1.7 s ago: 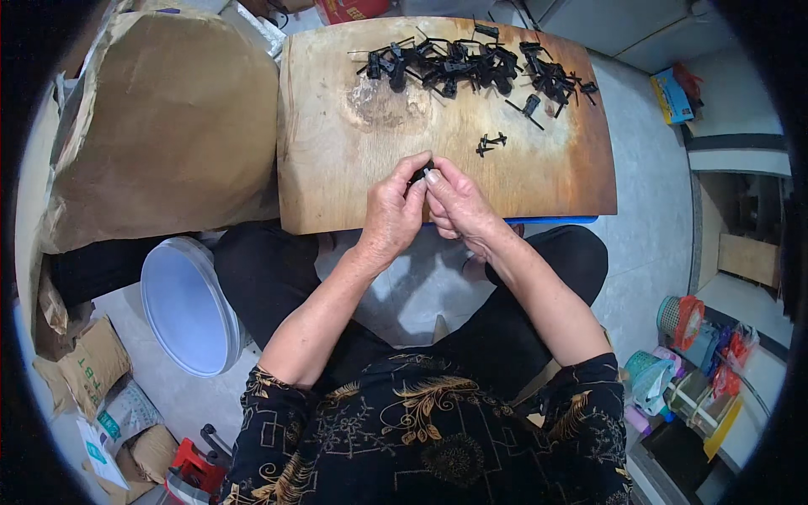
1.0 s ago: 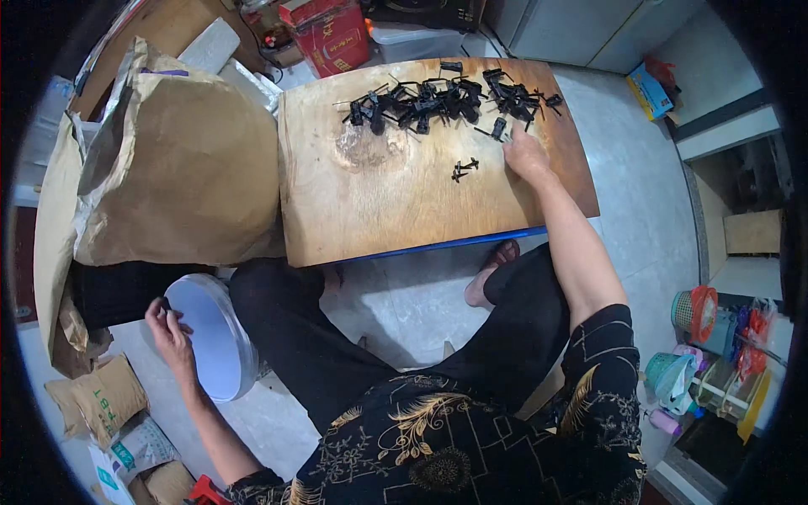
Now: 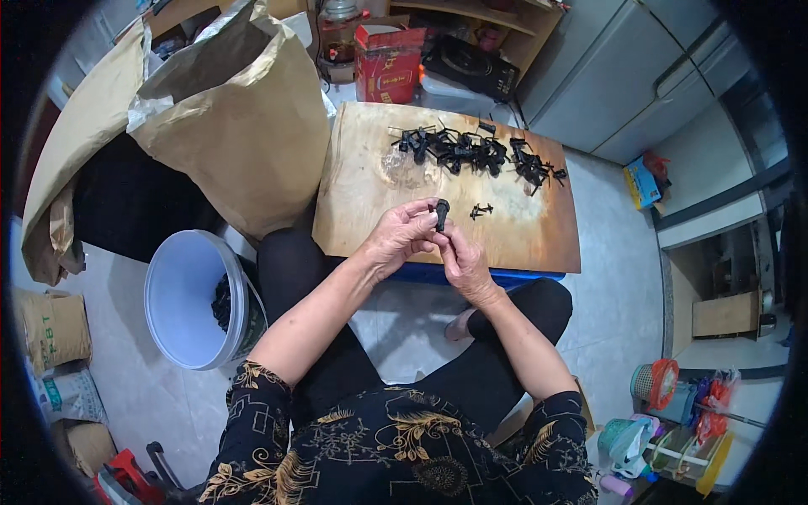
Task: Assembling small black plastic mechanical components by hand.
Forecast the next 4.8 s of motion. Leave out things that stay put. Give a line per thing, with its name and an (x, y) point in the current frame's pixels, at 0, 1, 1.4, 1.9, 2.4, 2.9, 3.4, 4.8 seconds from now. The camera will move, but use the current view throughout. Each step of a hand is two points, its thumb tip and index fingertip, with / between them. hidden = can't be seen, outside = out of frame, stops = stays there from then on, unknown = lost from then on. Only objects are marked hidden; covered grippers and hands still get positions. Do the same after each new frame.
black plastic component: (441, 212) (437, 218) (433, 221) (423, 212) (443, 236) (434, 236) (428, 233) (413, 238)
small metal tool: hidden (441, 225) (435, 226) (455, 223) (461, 227) (443, 232) hidden hidden
left hand: (434, 215)/(440, 204) (438, 232)/(439, 216) (428, 230)/(435, 212) (428, 219)/(425, 200) (442, 241)/(448, 223) (440, 249)/(440, 229) (436, 246)/(431, 231) (419, 210)/(422, 216)
right hand: (445, 240)/(442, 226) (444, 224)/(434, 217) (435, 225)/(427, 222) (447, 225)/(443, 223) (450, 232)/(446, 232) (440, 236)/(434, 247) (439, 238)/(433, 249) (488, 186)/(497, 178)

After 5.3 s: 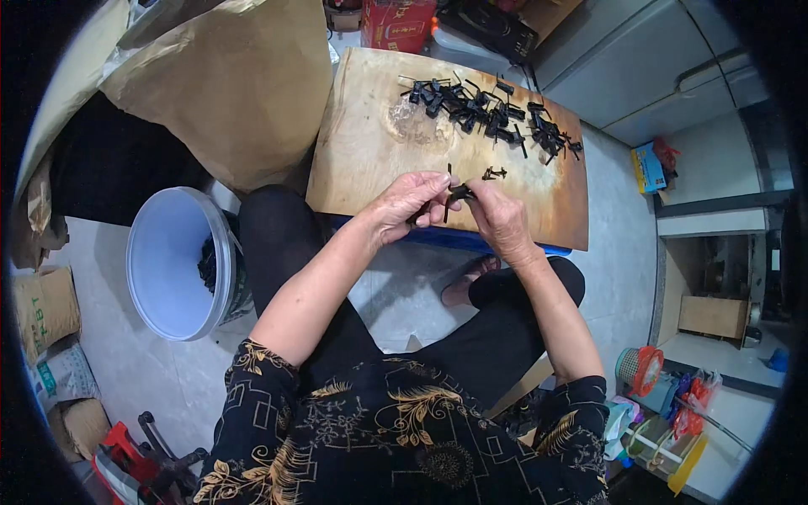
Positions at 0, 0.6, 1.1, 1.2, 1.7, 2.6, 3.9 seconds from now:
black plastic component: (460, 192) (454, 196) (452, 194) (452, 194) (446, 193) (443, 190) (438, 199)
small metal tool: hidden (470, 204) (460, 199) (458, 198) (449, 194) (477, 190) hidden
left hand: (447, 173)/(456, 185) (454, 203)/(457, 194) (453, 207)/(455, 188) (453, 206)/(456, 187) (444, 202)/(452, 184) (441, 189)/(443, 174) (451, 211)/(448, 199)
right hand: (477, 200)/(473, 184) (469, 206)/(474, 186) (461, 198)/(450, 190) (460, 198)/(450, 190) (452, 193)/(444, 184) (464, 195)/(458, 193) (447, 210)/(443, 215)

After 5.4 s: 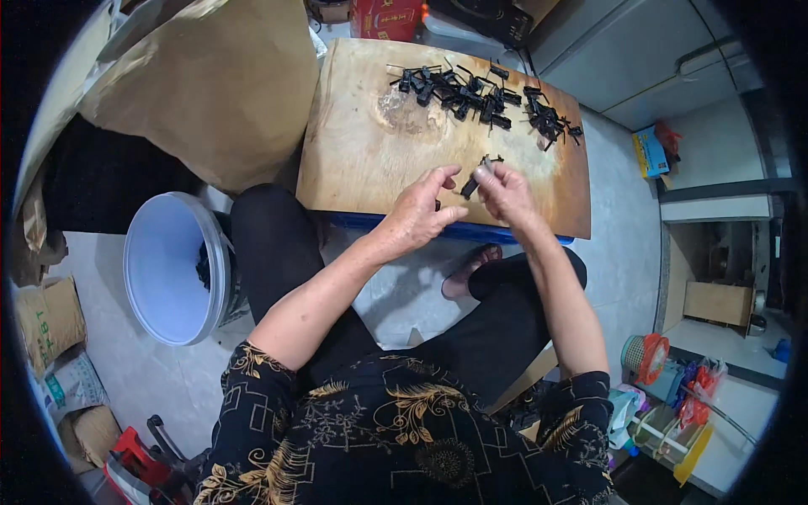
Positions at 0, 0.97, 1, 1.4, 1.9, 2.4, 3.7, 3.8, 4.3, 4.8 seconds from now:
black plastic component: (436, 205) hidden hidden hidden hidden hidden (403, 209) (400, 207) (407, 225) (412, 229)
black plastic component: (471, 186) (454, 206) (452, 206) (441, 189) (440, 187) (440, 183) (427, 174) (427, 175) (446, 199) (448, 203)
left hand: (457, 205)/(454, 172) (456, 222)/(454, 201) (455, 221)/(453, 201) (444, 204)/(443, 184) (445, 200)/(446, 183) (442, 196)/(447, 178) (431, 173)/(425, 159) (428, 172)/(425, 159) (445, 200)/(448, 185) (451, 206)/(457, 188)
right hand: (476, 170)/(479, 183) (461, 195)/(458, 200) (460, 195)/(457, 200) (461, 192)/(448, 191) (448, 192)/(435, 187) (449, 187)/(440, 182) (449, 189)/(444, 185) (454, 193)/(447, 190) (455, 194)/(454, 196) (459, 194)/(444, 192)

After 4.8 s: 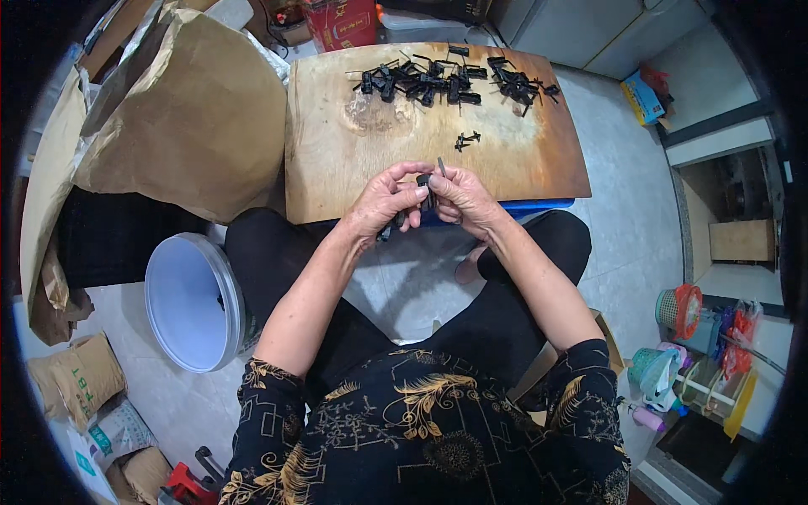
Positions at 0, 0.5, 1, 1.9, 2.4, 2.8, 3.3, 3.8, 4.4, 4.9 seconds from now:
black plastic component: (424, 188) (416, 186) (412, 182) (252, 185) (206, 300) hidden hidden hidden hidden hidden
black plastic component: (470, 98) (470, 98) (470, 98) (470, 98) (470, 98) (470, 98) (474, 108) (413, 177) (413, 184) (405, 178)
small metal tool: (442, 168) (433, 173) (423, 184) hidden hidden hidden hidden hidden hidden hidden
left hand: (428, 190)/(433, 172) (428, 199)/(424, 177) (423, 193)/(417, 177) (271, 187)/(254, 166) (211, 306)/(205, 294) (235, 293)/(238, 289) (186, 271)/(184, 268) (393, 160)/(415, 166) (419, 191)/(424, 166) (420, 191)/(414, 177)
right hand: (434, 178)/(421, 179) (423, 174)/(420, 191) (428, 185)/(428, 202) (414, 173)/(406, 185) (430, 162)/(430, 159) (478, 112)/(484, 97) (481, 119)/(485, 110) (433, 183)/(427, 161) (434, 189)/(423, 165) (420, 187)/(416, 196)

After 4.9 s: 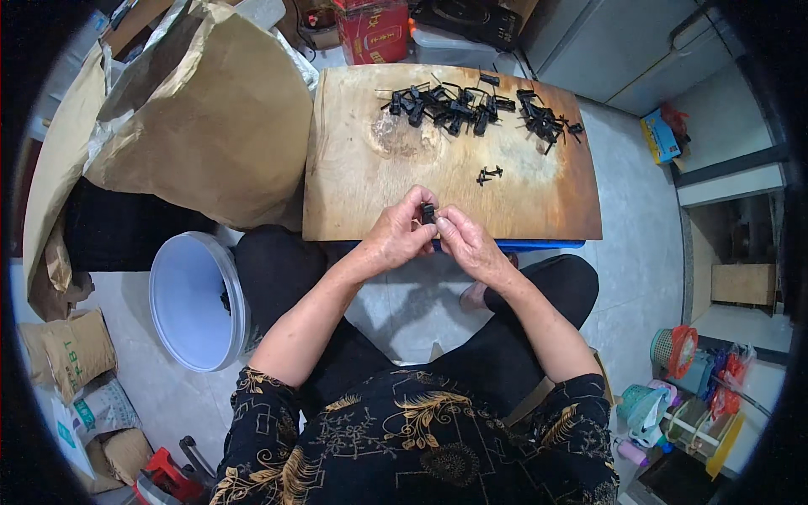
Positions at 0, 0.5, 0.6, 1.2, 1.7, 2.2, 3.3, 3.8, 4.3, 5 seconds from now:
black plastic component: (428, 213) (429, 204) (426, 201) (423, 204) (450, 223) (439, 201) (438, 192) (433, 200) stops
small metal tool: hidden hidden hidden (460, 201) (464, 206) hidden (442, 204) hidden hidden hidden
small bunch of black plastic components: (542, 120) (542, 120) (542, 120) (542, 120) (542, 120) (542, 120) (542, 120) (541, 127) (510, 177) (510, 177)
left hand: (439, 224)/(435, 209) (432, 220)/(428, 200) (430, 216)/(426, 196) (422, 196)/(430, 175) (446, 228)/(459, 207) (435, 208)/(440, 188) (427, 210)/(431, 185) (427, 228)/(428, 208) (433, 232)/(436, 213) (429, 217)/(437, 214)
right hand: (440, 221)/(435, 228) (437, 213)/(435, 222) (435, 210)/(433, 217) (445, 205)/(441, 201) (447, 214)/(438, 208) (449, 203)/(432, 204) (445, 206)/(438, 198) (541, 95)/(539, 91) (497, 103)/(494, 99) (557, 111)/(558, 105)

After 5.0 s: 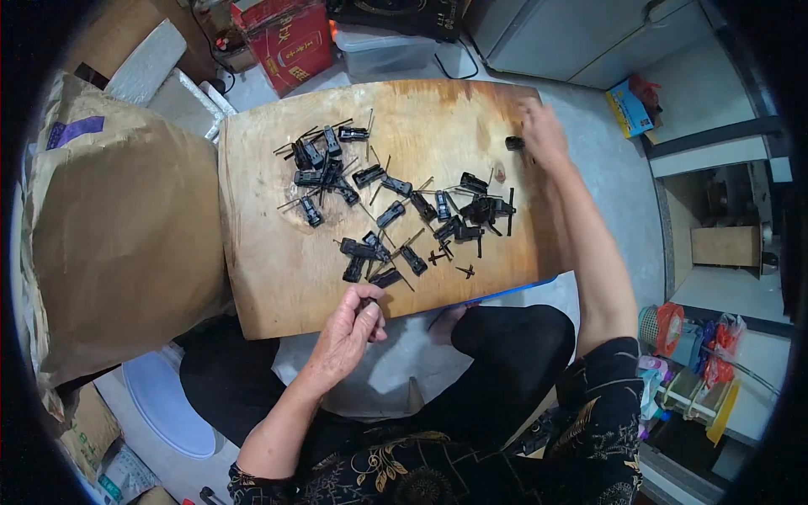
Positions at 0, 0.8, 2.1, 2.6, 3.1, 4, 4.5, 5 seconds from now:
black plastic component: (367, 307) (357, 287) (352, 344) (358, 328) hidden hidden (346, 341) hidden
black plastic component: hidden (408, 261) (364, 261) (364, 268) (377, 277) (374, 280) (361, 285) (389, 304)
left hand: (372, 306)/(382, 295) (355, 260)/(357, 261) (360, 304)/(368, 275) (363, 297)/(357, 270) (378, 303)/(373, 275) (373, 294)/(373, 274) (362, 301)/(356, 266) (393, 329)/(396, 289)
right hand: (522, 117)/(522, 107) (437, 174)/(433, 162) (380, 294)/(374, 287) (390, 306)/(383, 285) (399, 301)/(382, 282) (381, 291)/(366, 280) (397, 306)/(392, 298) (396, 315)/(397, 311)

